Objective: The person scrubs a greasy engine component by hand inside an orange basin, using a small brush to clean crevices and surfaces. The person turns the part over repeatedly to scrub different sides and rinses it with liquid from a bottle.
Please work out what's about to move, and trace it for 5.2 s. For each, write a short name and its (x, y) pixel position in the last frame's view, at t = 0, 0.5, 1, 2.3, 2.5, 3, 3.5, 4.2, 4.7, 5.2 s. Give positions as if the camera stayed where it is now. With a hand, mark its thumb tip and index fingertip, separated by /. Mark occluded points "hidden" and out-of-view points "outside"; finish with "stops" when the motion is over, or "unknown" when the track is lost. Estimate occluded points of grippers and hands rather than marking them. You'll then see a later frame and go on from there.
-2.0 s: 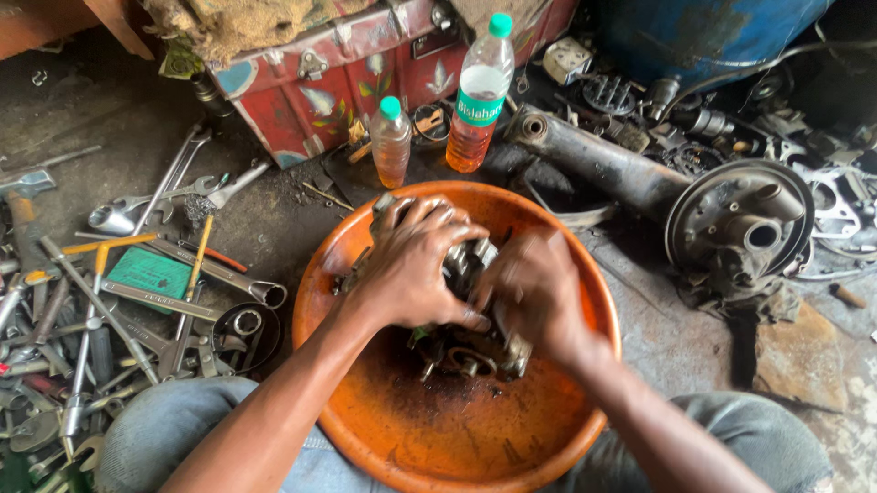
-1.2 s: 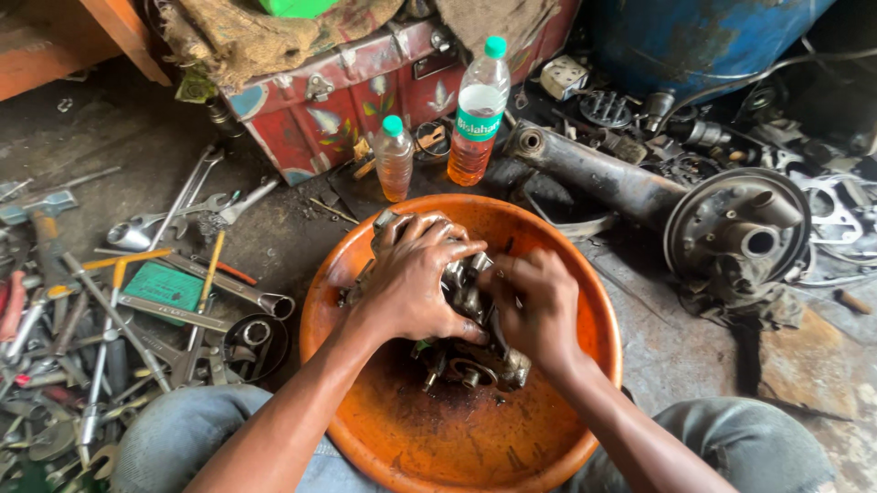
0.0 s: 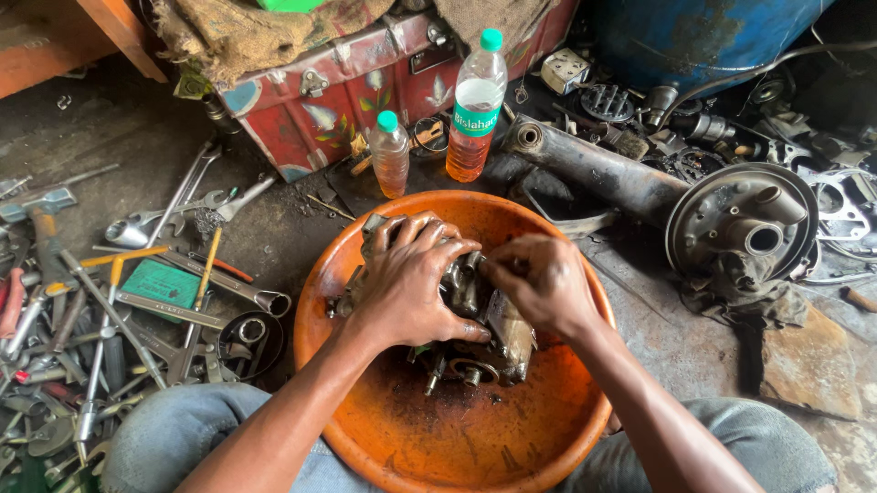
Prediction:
small dark reddish scrubber: (485, 267) (500, 273) (489, 271) (518, 283) (523, 322) (528, 318) (527, 324) (538, 325) (526, 313) (542, 322)
right hand: (496, 268)/(493, 260) (502, 270)/(504, 261) (488, 262)/(491, 254) (506, 278)/(508, 270) (518, 293)/(517, 285) (522, 285)/(524, 280) (525, 300)/(523, 295) (539, 306)/(537, 302) (529, 290)/(527, 280) (555, 325)/(542, 309)

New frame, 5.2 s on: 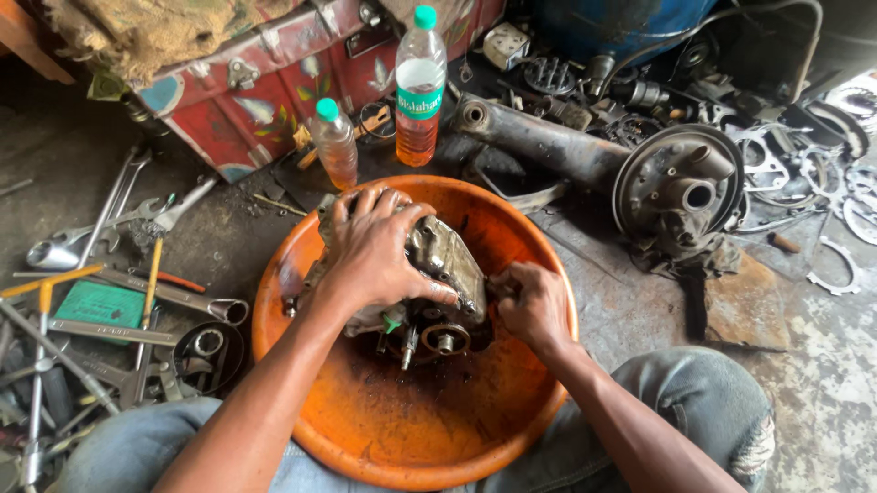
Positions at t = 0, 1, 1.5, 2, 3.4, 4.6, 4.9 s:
greasy metal engine component: (417, 277) (419, 282) (433, 284) (421, 279) (413, 290) (421, 322) (419, 305)
small dark reddish scrubber: (495, 289) (503, 261) (470, 216) (430, 205) hidden hidden (460, 223)
left hand: (451, 307)/(427, 210) (447, 314)/(418, 212) (410, 334)/(370, 244) (390, 327)/(361, 249) (349, 374)/(361, 278) (340, 372)/(384, 267) (363, 351)/(402, 236)
right hand: (507, 290)/(494, 276) (501, 262)/(503, 260) (462, 224)/(470, 215) (438, 210)/(424, 210) (462, 239)/(450, 238) (453, 256)/(454, 252) (443, 211)/(437, 219)

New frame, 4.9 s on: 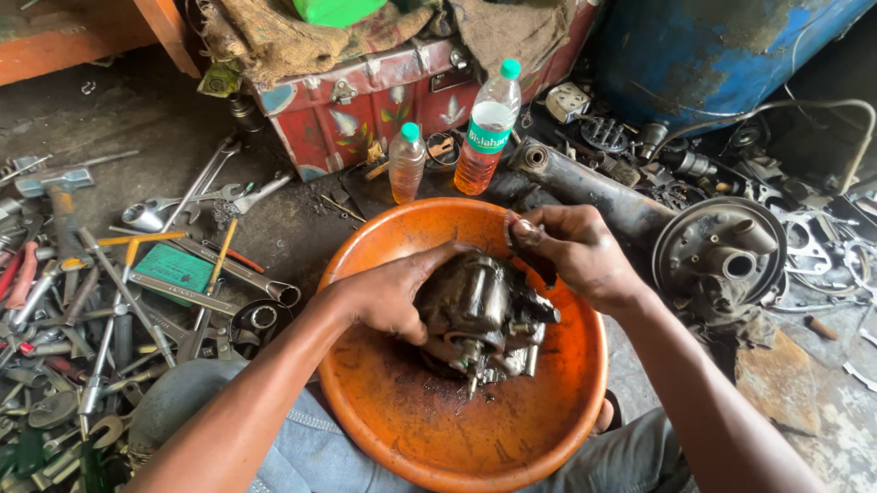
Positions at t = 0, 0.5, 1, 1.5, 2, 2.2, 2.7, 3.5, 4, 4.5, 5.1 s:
greasy metal engine component: (480, 312) (477, 307) (474, 301) (463, 296) (460, 300) (457, 300) (459, 302) (461, 295) (459, 294) (452, 301) (464, 299)
small dark reddish scrubber: (529, 246) (498, 264) (509, 244) (511, 264) (505, 252) (505, 270) (503, 267) (510, 260) (495, 253) hidden hidden
left hand: (425, 344)/(473, 251) (517, 309)/(494, 224) (520, 311)/(505, 235) (508, 309)/(492, 244) (505, 298)/(494, 232) (504, 290)/(495, 234) (500, 286)/(491, 235) (510, 292)/(494, 227) (504, 282)/(490, 233) (499, 292)/(488, 240) (505, 294)/(496, 233)
right hand: (517, 234)/(508, 240) (499, 266)/(499, 251) (489, 245)/(491, 232) (493, 259)/(495, 244) (495, 244)/(512, 245) (507, 257)/(515, 256) (504, 244)/(518, 248) (517, 270)/(507, 252) (488, 283)/(481, 249) (492, 273)/(479, 240) (508, 275)/(487, 242)

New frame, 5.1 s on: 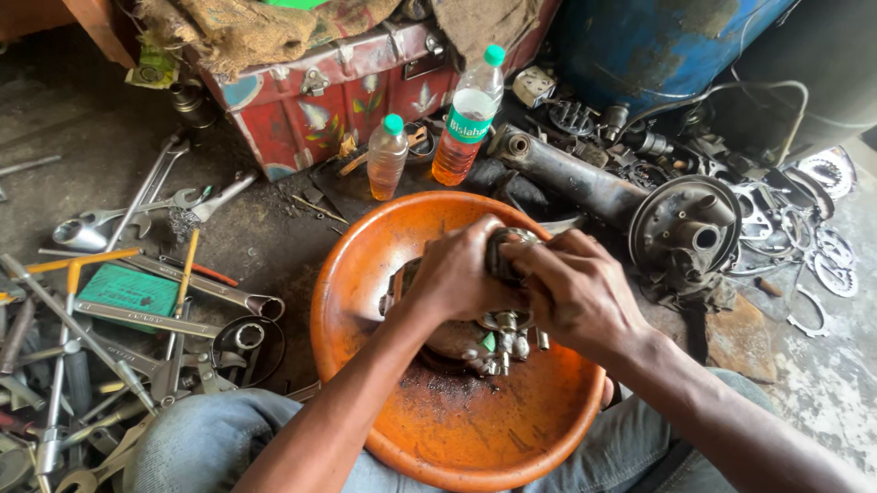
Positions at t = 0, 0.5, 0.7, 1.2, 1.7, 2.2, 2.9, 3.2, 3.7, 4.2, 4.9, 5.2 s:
left hand: (526, 295)/(508, 233) (530, 300)/(506, 237) (531, 311)/(513, 238) (529, 310)/(504, 244) (526, 304)/(503, 231) (524, 309)/(515, 234) (521, 320)/(515, 241) (508, 310)/(507, 245) (525, 319)/(517, 248) (514, 325)/(503, 250) (506, 311)/(498, 227) (509, 313)/(504, 257)
right hand: (533, 277)/(512, 246) (518, 301)/(490, 272) (535, 266)/(506, 265) (539, 249)/(500, 255) (538, 272)/(491, 260) (527, 312)/(499, 275) (513, 297)/(485, 262) (524, 307)/(492, 268) (515, 292)/(487, 265) (532, 300)/(499, 267) (492, 313)/(467, 268) (507, 302)/(478, 261)

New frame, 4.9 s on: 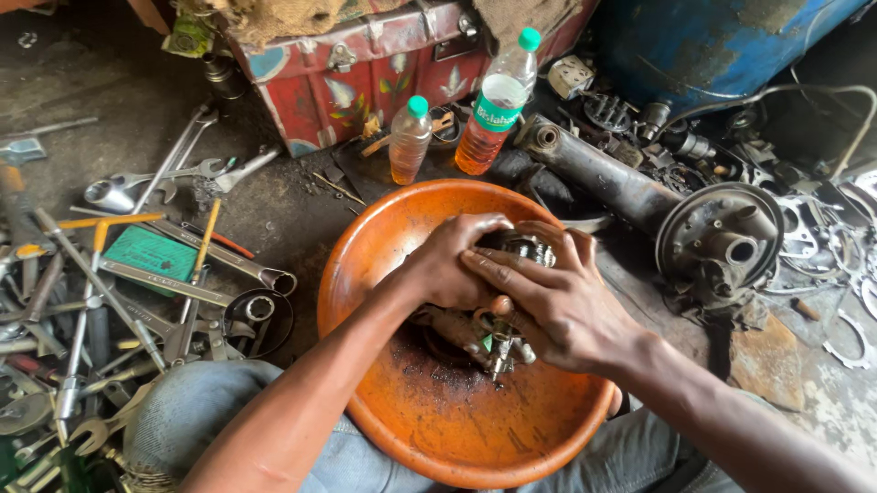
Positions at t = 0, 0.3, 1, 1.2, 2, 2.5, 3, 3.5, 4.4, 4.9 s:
small dark reddish scrubber: hidden hidden hidden hidden hidden hidden hidden hidden (580, 254) (536, 246)
left hand: (513, 306)/(512, 219) (516, 308)/(516, 251) (511, 257)/(504, 228) (524, 259)/(495, 240) (528, 258)/(496, 240) (529, 264)/(495, 241) (524, 259)/(497, 251) (545, 276)/(494, 243) (500, 223)/(489, 238) (529, 282)/(483, 234)
right hand: (497, 306)/(476, 258) (514, 297)/(488, 252) (502, 277)/(502, 242) (519, 293)/(504, 248) (520, 274)/(510, 240) (537, 292)/(517, 248) (528, 283)/(503, 246) (555, 292)/(527, 265) (613, 250)/(594, 227) (527, 254)/(538, 244)

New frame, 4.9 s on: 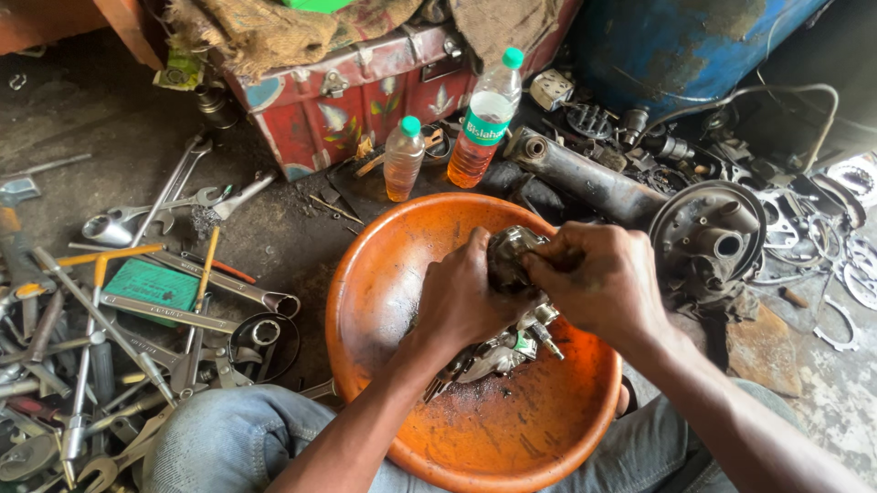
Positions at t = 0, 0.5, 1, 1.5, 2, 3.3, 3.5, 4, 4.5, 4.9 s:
small dark reddish scrubber: (545, 256) (558, 262) (540, 256) (530, 246) (564, 268) (552, 270) (570, 272) (536, 251) (570, 271) (554, 253)
left hand: (541, 292)/(491, 248) (546, 288)/(499, 250) (545, 291)/(498, 256) (548, 288)/(500, 256) (550, 294)/(498, 253) (554, 304)/(504, 254) (555, 306)/(516, 257) (549, 303)/(502, 260) (550, 301)/(509, 261) (554, 311)/(512, 265)
right hand: (537, 264)/(547, 254) (542, 263)/(557, 268) (531, 256)/(559, 263) (526, 252)/(557, 259) (544, 270)/(571, 280) (541, 281)/(579, 282) (543, 283)/(579, 286) (525, 251)/(554, 257) (541, 270)/(577, 283) (538, 261)/(567, 271)

